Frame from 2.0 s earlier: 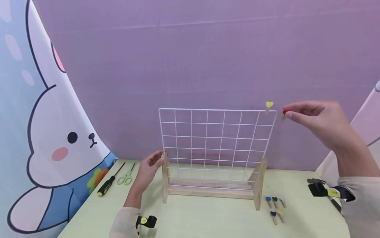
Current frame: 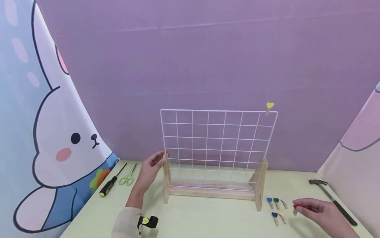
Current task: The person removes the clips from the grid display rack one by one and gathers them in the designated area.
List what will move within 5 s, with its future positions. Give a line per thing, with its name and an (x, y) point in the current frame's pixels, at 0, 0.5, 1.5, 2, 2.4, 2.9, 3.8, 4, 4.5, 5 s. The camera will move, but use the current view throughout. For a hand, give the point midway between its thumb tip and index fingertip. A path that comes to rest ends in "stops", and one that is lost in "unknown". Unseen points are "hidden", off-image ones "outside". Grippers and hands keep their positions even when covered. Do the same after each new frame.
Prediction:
red heart wooden clip: (295, 209) (294, 214) (292, 216) stops
right hand: (294, 206) (294, 214) (290, 216) (291, 215) (289, 215) (291, 214) (305, 145) (300, 130) (293, 113) (278, 106)

